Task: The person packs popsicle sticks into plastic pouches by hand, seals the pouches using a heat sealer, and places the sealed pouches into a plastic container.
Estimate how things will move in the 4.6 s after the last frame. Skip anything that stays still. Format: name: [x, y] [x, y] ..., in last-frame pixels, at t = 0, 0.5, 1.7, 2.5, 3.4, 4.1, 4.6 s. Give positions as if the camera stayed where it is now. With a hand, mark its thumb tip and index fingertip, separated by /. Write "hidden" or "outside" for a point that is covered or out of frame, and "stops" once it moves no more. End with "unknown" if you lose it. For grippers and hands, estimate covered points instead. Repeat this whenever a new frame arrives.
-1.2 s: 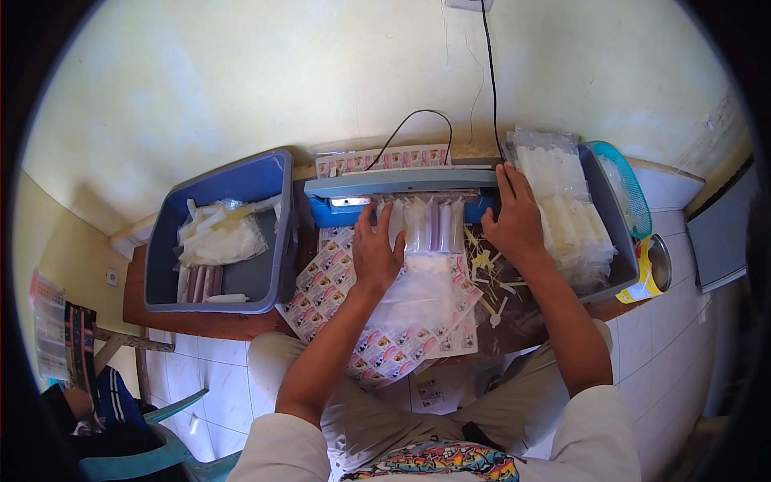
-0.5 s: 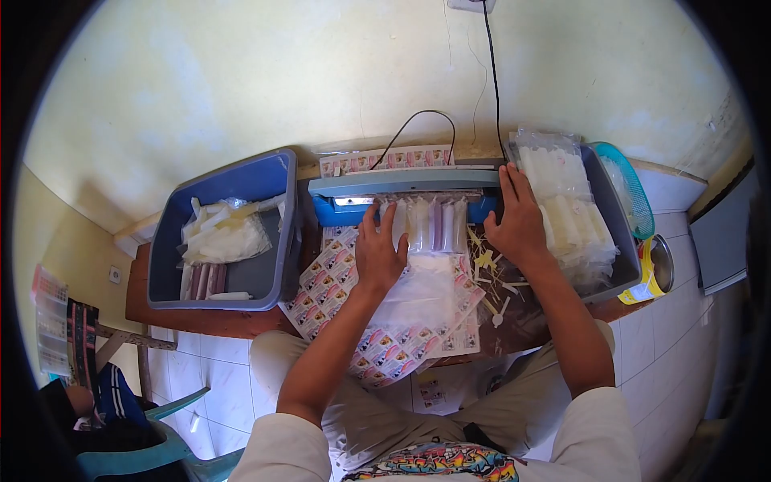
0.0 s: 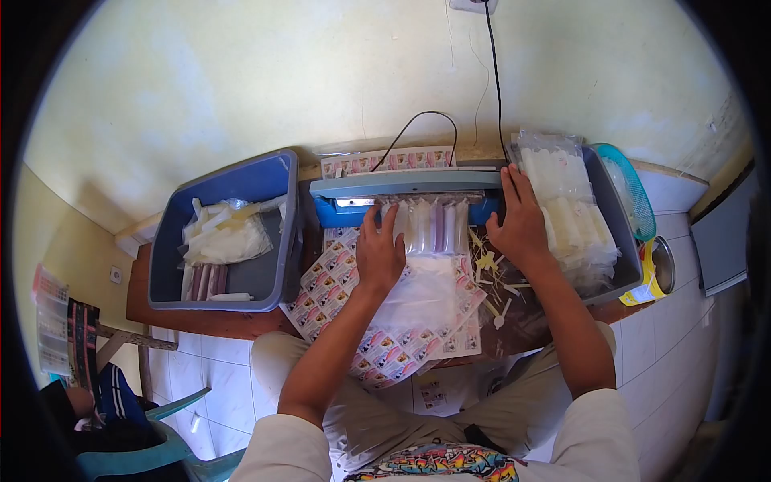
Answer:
clear plastic pouch of sticks: [430, 227] [430, 226] [425, 229] [431, 288] [433, 286] [429, 291] [427, 290]
left hand: [399, 237]/[394, 205] [398, 236]/[394, 204] [393, 232]/[372, 194] [394, 288]/[395, 270] [407, 287]/[413, 274] [404, 296]/[401, 294] [423, 309]/[418, 305]
right hand: [498, 214]/[508, 168] [495, 211]/[508, 167] [452, 224]/[463, 208] [474, 285]/[475, 267] [465, 304]/[469, 284] [462, 263]/[458, 257] [438, 269]/[437, 251]

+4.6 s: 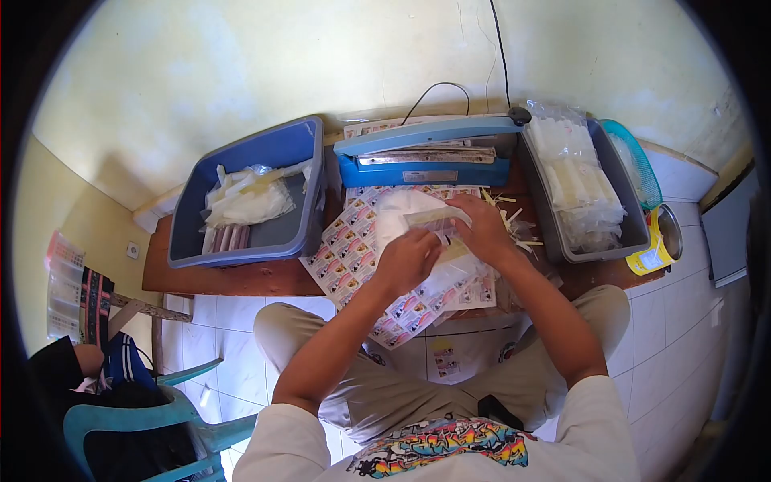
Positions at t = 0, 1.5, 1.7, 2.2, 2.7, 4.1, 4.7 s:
clear plastic pouch of sticks: [443, 237] [447, 243] [447, 243] [462, 226] [574, 176] [586, 170] [582, 169]
left hand: [440, 256]/[435, 252] [424, 233]/[422, 214] [425, 240]/[424, 225] [437, 215]/[430, 212] [553, 150]/[544, 148] [579, 174]/[569, 149] [573, 173]/[563, 148]
right hand: [454, 218]/[452, 201] [472, 235]/[475, 215] [470, 242]/[475, 223] [488, 211]/[487, 208] [600, 156]/[598, 151] [595, 180]/[600, 164] [590, 178]/[597, 161]

